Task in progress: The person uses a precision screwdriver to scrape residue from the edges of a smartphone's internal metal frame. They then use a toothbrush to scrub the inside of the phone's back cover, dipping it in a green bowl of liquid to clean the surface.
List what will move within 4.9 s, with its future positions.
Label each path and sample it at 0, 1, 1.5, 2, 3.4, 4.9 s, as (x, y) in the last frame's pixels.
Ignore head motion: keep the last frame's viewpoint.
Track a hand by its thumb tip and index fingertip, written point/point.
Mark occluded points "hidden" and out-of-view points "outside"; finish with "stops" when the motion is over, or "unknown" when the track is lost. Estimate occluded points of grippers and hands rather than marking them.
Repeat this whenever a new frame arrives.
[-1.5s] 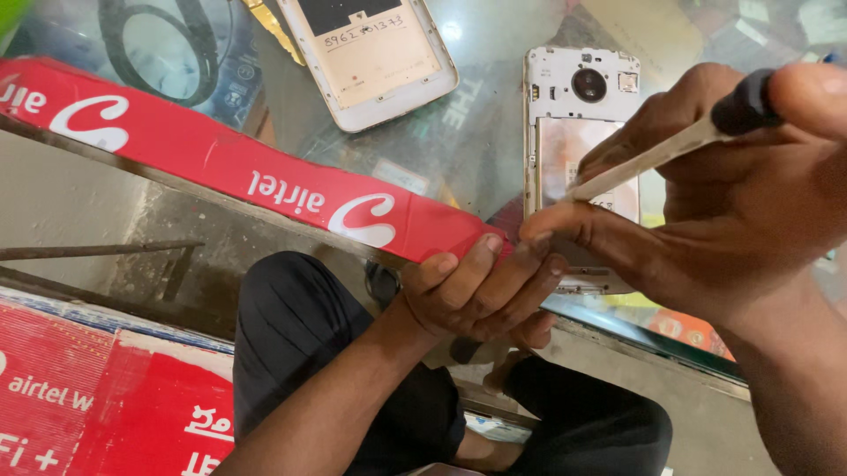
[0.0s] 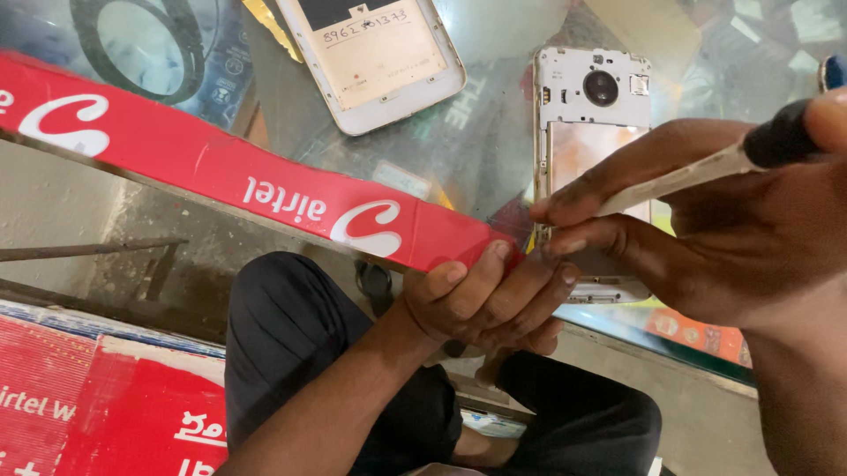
white precision screwdriver: (695, 172) (696, 152) (715, 183) (709, 183) (511, 35) (715, 120)
opened smartphone body: (594, 172) (594, 172) (594, 172) (594, 172) (594, 195) (599, 176)
right hand: (563, 219)/(578, 195) (579, 224)/(631, 187) (567, 222)/(640, 199) (582, 216)/(607, 190) (549, 33)/(541, 41) (743, 120)/(731, 118)

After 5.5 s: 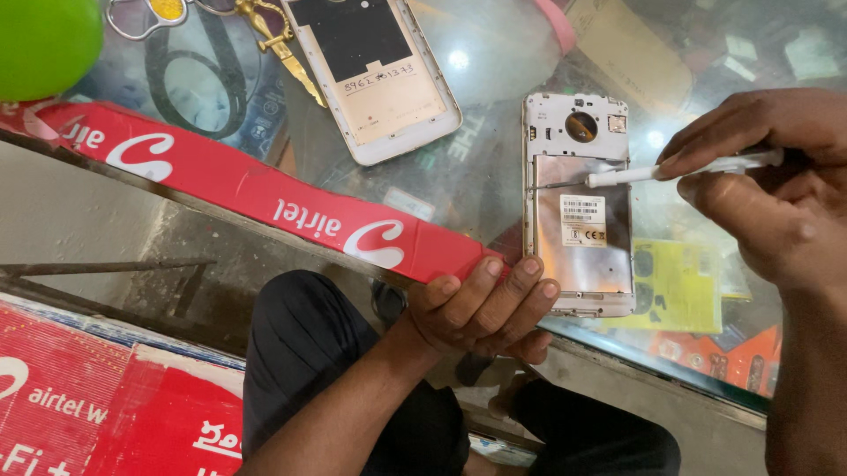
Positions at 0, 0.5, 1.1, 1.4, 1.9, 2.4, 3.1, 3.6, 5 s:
white precision screwdriver: (675, 171) (674, 171) (673, 172) (671, 175) (671, 177) (704, 134) (724, 110) (748, 140) (665, 144)
opened smartphone body: (578, 205) (577, 205) (578, 204) (579, 204) (578, 204) (578, 204) (594, 201) (619, 192) (622, 212)
left hand: (537, 345)/(555, 277) (536, 346)/(555, 275) (538, 346)/(555, 277) (537, 345)/(553, 276) (537, 345)/(555, 277) (539, 344)/(557, 275) (563, 340)/(582, 272) (620, 332)/(625, 252) (610, 329)/(613, 264)
right hand: (700, 175)/(683, 169) (697, 174)/(678, 164) (694, 177)/(672, 167) (690, 182)/(668, 169) (687, 182)/(668, 169) (733, 145)/(743, 132) (635, 109)/(625, 108) (679, 147)/(687, 135) (647, 157)/(758, 117)

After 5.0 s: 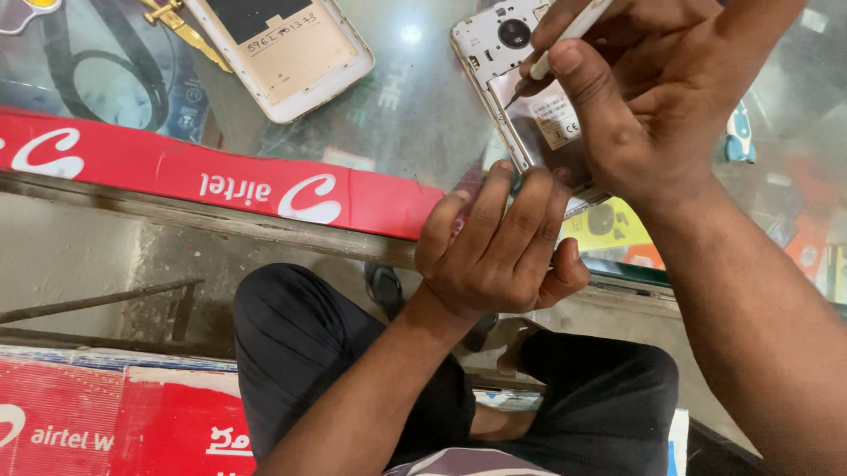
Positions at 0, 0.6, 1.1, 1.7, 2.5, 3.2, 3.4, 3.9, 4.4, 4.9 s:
white precision screwdriver: (572, 36) (563, 36) (562, 38) (567, 35) (580, 28) (594, 26) (575, 28) (577, 29) (559, 33) (568, 20)
right hand: (563, 58)/outside (550, 64)/outside (550, 63)/outside (511, 74)/outside (547, 77)/outside (536, 75)/outside (555, 75)/outside (532, 73)/outside (527, 97)/outside (534, 76)/(577, 7)

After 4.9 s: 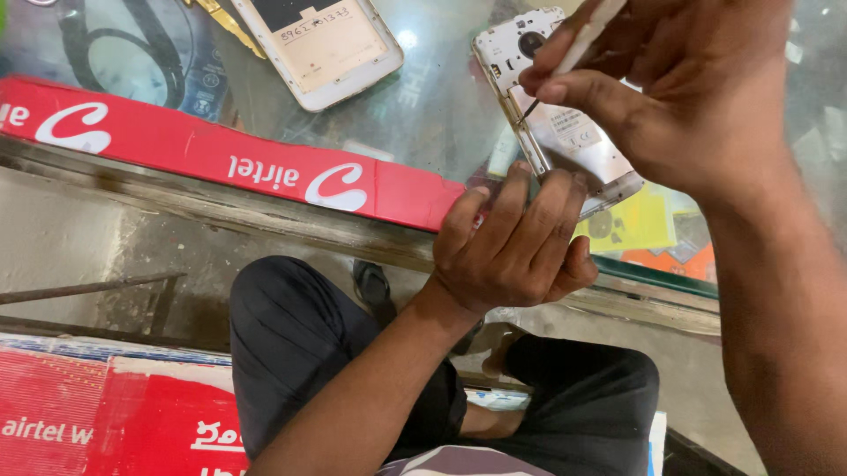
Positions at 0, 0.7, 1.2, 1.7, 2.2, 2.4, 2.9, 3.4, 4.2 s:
white precision screwdriver: (589, 36) (626, 51) (638, 38) (588, 77) (590, 65) (597, 47) (693, 118) (693, 109) (656, 117)
opened smartphone body: (560, 112) (552, 114) (555, 117) (561, 114) (560, 115) (562, 117) (565, 126) stops
left hand: (572, 233)/(571, 177) (573, 236)/(567, 185) (522, 180)/(544, 145) (490, 118)/(516, 110) (504, 106)/(523, 97) (503, 103)/(529, 86) (542, 177)/(545, 125) (515, 176)/(551, 168) (510, 180)/(549, 169)
right hand: (553, 86)/(599, 25) (571, 107)/outside (585, 82)/(606, 60) (600, 95)/(613, 89) (564, 43)/(570, 34) (568, 44)/(581, 37) (764, 64)/(769, 59) (697, 112)/(739, 78) (681, 122)/(790, 70)

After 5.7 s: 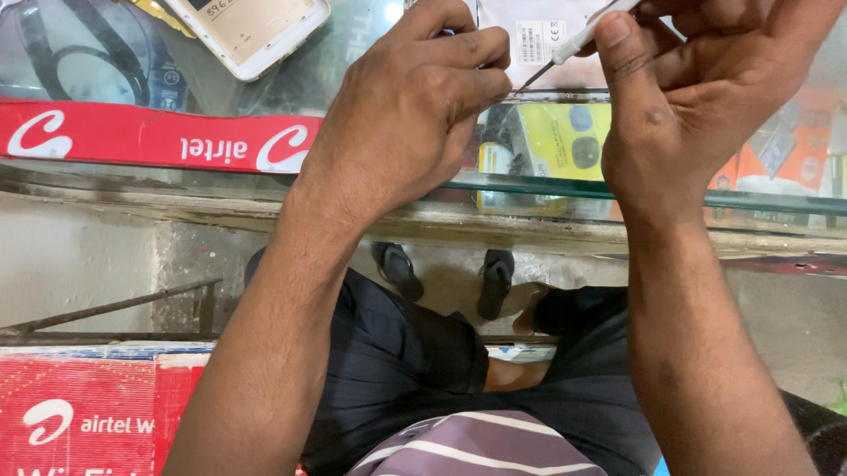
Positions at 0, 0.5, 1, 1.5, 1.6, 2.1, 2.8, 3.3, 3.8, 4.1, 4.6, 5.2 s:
white precision screwdriver: (593, 26) (590, 27) (565, 21) (577, 19) (579, 18) (576, 25) (584, 20) (577, 17) (589, 15) (595, 10) stops
left hand: (471, 97)/(507, 84) (468, 103)/(508, 86) (474, 95)/(508, 84) (479, 90)/(503, 86) (486, 90)/(502, 86) (489, 93)/(513, 85) (482, 90)/(506, 87) (484, 89)/(507, 89) (481, 88)/(507, 90) (485, 81)/(505, 88) (476, 86)/(503, 88) (489, 85)/(505, 90)
right hand: (606, 50)/outside (585, 69)/outside (545, 56)/outside (532, 75)/outside (522, 72)/outside (554, 76)/outside (550, 75)/outside (557, 72)/outside (562, 64)/outside (552, 65)/outside (536, 78)/outside (538, 80)/outside

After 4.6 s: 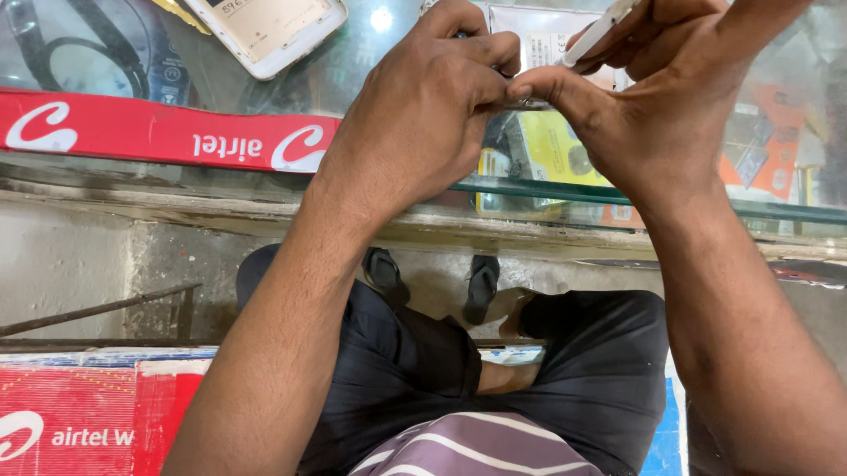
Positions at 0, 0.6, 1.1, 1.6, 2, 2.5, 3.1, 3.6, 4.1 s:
white precision screwdriver: (598, 29) (596, 26) (611, 30) (618, 21) (625, 33) (769, 61) (757, 60) (757, 58) (747, 61)
left hand: (485, 94)/(511, 97) (497, 93)/(512, 99) (489, 97)/(519, 96) (493, 93)/(518, 92) (486, 98)/(511, 93) (472, 117)/(510, 95) (498, 117)/(513, 96) (489, 113)/(507, 4) (489, 110)/(473, 12)
right hand: (541, 88)/outside (544, 91)/outside (553, 87)/outside (572, 67)/outside (578, 66)/outside (725, 57)/(723, 72) (709, 62)/(740, 65) (705, 71)/(768, 58) (704, 79)/(827, 39)

